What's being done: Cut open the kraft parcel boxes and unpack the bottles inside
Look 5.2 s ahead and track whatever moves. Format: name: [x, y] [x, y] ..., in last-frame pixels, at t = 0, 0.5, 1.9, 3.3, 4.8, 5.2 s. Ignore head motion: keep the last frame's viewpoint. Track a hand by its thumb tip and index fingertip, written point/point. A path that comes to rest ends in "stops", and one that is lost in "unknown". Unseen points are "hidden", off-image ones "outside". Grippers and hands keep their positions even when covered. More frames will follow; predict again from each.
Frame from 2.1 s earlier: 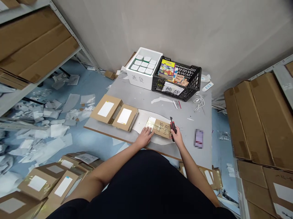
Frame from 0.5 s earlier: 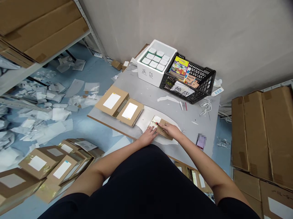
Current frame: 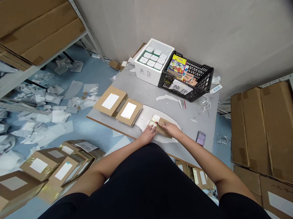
red and black utility knife: [162, 127] [162, 126] [168, 128] [193, 144] [189, 140] [181, 141]
left hand: [153, 137]/[159, 132] [153, 137]/[159, 132] [153, 137]/[159, 132] [157, 135]/[160, 129] [155, 131]/[164, 121] [158, 133]/[166, 122]
right hand: [163, 129]/[158, 123] [163, 128]/[158, 123] [170, 131]/[164, 126] [196, 149]/[193, 140] [191, 145]/[190, 137] [181, 143]/[182, 137]

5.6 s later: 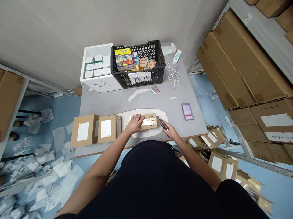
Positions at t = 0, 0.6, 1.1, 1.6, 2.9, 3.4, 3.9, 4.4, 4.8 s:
red and black utility knife: [163, 124] [164, 128] [164, 130] [165, 134] [160, 122] [165, 121] [164, 126] stops
left hand: [143, 131]/[144, 117] [143, 130]/[144, 117] [143, 131]/[145, 117] [143, 131]/[145, 117] [139, 122]/[136, 114] [143, 133]/[145, 119] stops
right hand: [163, 131]/[163, 121] [165, 133]/[164, 123] [164, 138]/[164, 127] [164, 142]/[164, 131] [158, 124]/[161, 122] [163, 125]/[166, 119] [163, 132]/[165, 122] stops

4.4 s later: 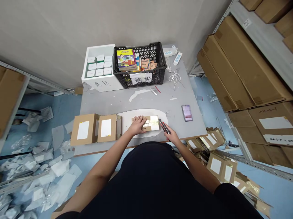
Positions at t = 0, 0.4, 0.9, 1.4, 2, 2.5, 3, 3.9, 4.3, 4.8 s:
red and black utility knife: [165, 127] [165, 127] [166, 128] [167, 130] [171, 133] [170, 120] [169, 120] stops
left hand: [145, 133]/[147, 118] [145, 132]/[147, 119] [146, 132]/[147, 118] [145, 132]/[147, 119] [146, 132]/[147, 119] [140, 123]/[135, 116] [130, 117]/[133, 117] [134, 123]/[133, 121] [136, 126]/[132, 121] [143, 135]/[146, 129]
right hand: [164, 133]/[165, 124] [164, 132]/[165, 123] [167, 134]/[165, 124] [168, 138]/[166, 127] [172, 139]/[171, 130] [170, 123]/[172, 119] [159, 115]/[156, 114] [159, 119]/[159, 116] [163, 120]/[164, 116] [166, 123]/[168, 122]

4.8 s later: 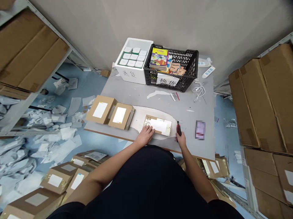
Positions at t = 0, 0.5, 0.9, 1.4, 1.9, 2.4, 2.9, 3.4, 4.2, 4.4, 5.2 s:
red and black utility knife: [179, 129] [157, 126] [155, 125] [155, 126] [167, 128] [179, 133] [184, 134] [178, 136] [178, 139] [179, 142] [178, 146]
left hand: [151, 136]/[156, 131] [152, 138]/[155, 130] [151, 138]/[155, 130] [151, 138]/[155, 130] [151, 137]/[155, 130] [152, 137]/[155, 130] [154, 134]/[158, 127] [154, 133]/[162, 120] stops
right hand: [176, 133]/[178, 131] [160, 130]/[154, 124] [158, 128]/[152, 123] [160, 127]/[152, 123] [175, 131]/[165, 127] [187, 136]/[175, 131] [185, 140]/[185, 132] [177, 141]/[179, 134] [177, 146]/[179, 137] [178, 148]/[179, 138] [177, 153]/[178, 142]

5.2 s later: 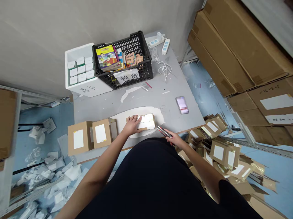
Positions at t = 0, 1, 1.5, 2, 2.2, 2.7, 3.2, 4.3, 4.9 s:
red and black utility knife: [164, 132] [146, 107] [155, 114] [161, 123] stops
left hand: [140, 131]/[141, 118] [135, 126]/[133, 120] [136, 130]/[129, 121] [142, 131]/[143, 117] stops
right hand: [166, 139]/[164, 128] [147, 111]/[146, 109] [155, 117]/[156, 113] [161, 128]/[162, 120] [162, 130]/[162, 121] [163, 131]/[162, 121] [164, 133]/[162, 122] [161, 129]/[162, 121] [162, 130]/[162, 121]

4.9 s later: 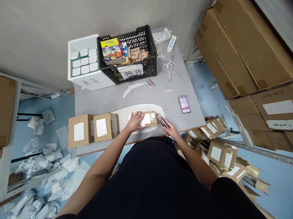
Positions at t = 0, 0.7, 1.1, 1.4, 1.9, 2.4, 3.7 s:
red and black utility knife: [163, 122] [163, 124] [167, 127] [172, 114] [167, 114] [167, 114] hidden
left hand: [144, 128]/[144, 114] [144, 128]/[145, 115] [144, 127]/[144, 114] [143, 127]/[144, 120] [137, 129]/[141, 123] stops
right hand: [163, 128]/[164, 119] [164, 130]/[163, 120] [167, 132]/[168, 123] [171, 118]/[173, 113] [153, 117]/[150, 112] [144, 117]/[139, 113] [136, 113]/[137, 111]

